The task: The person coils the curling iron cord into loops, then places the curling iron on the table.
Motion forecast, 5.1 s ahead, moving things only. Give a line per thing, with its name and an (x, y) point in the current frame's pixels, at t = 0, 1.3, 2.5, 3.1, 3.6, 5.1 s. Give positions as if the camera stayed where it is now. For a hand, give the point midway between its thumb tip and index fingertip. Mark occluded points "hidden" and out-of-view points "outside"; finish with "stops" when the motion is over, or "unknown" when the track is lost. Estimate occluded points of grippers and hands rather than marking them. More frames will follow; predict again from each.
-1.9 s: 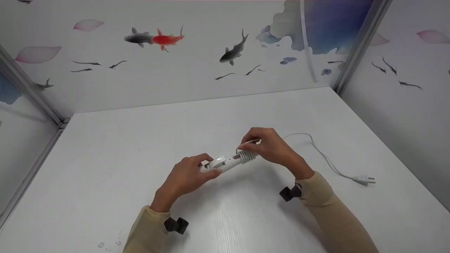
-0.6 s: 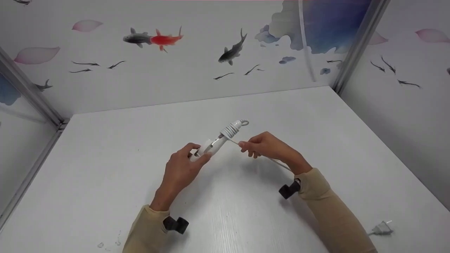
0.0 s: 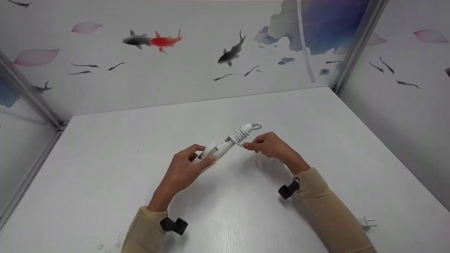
white curling iron with cord: (226, 145) (230, 160) (221, 147) (224, 149) (229, 154) (229, 163)
left hand: (215, 155) (221, 167) (212, 156) (215, 158) (219, 161) (222, 168)
right hand: (250, 149) (241, 142) (248, 161) (250, 156) (250, 150) (241, 153)

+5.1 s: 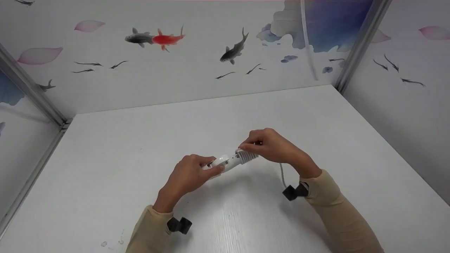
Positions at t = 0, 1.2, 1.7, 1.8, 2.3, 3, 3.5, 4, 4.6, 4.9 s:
white curling iron with cord: (231, 161) (219, 143) (220, 143) (220, 144) (224, 147) (234, 159) (239, 168) (241, 173) (231, 155) (227, 149)
left hand: (225, 166) (210, 150) (211, 150) (212, 151) (215, 153) (223, 163) (230, 170) (233, 175) (222, 159) (220, 156)
right hand: (244, 151) (254, 161) (257, 160) (257, 159) (259, 157) (260, 152) (255, 157) (251, 155) (246, 152) (243, 157)

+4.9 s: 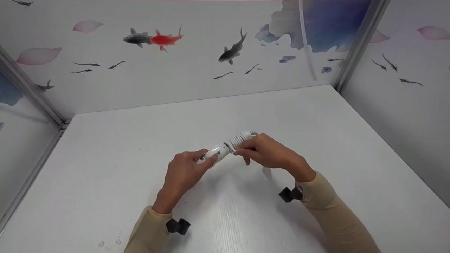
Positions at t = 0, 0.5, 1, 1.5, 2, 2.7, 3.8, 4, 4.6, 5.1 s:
white curling iron with cord: (224, 149) (223, 146) (228, 148) (230, 151) (237, 169) (239, 181) (233, 175) (231, 169) (223, 148) (225, 147)
left hand: (218, 157) (217, 153) (221, 155) (222, 158) (229, 172) (230, 182) (224, 178) (224, 173) (216, 156) (218, 154)
right hand: (240, 157) (243, 164) (243, 161) (245, 153) (254, 163) (250, 170) (243, 167) (243, 167) (243, 171) (239, 160)

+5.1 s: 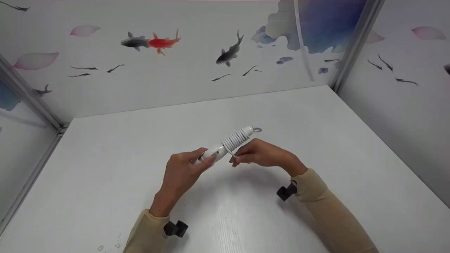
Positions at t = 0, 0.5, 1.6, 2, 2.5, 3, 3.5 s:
white curling iron with cord: (224, 148) (230, 158) (236, 192) (233, 186) (230, 176) (227, 174) (227, 173)
left hand: (216, 156) (222, 163) (227, 192) (227, 188) (222, 178) (221, 175) (219, 173)
right hand: (237, 162) (242, 164) (243, 178) (235, 167) (233, 163) stops

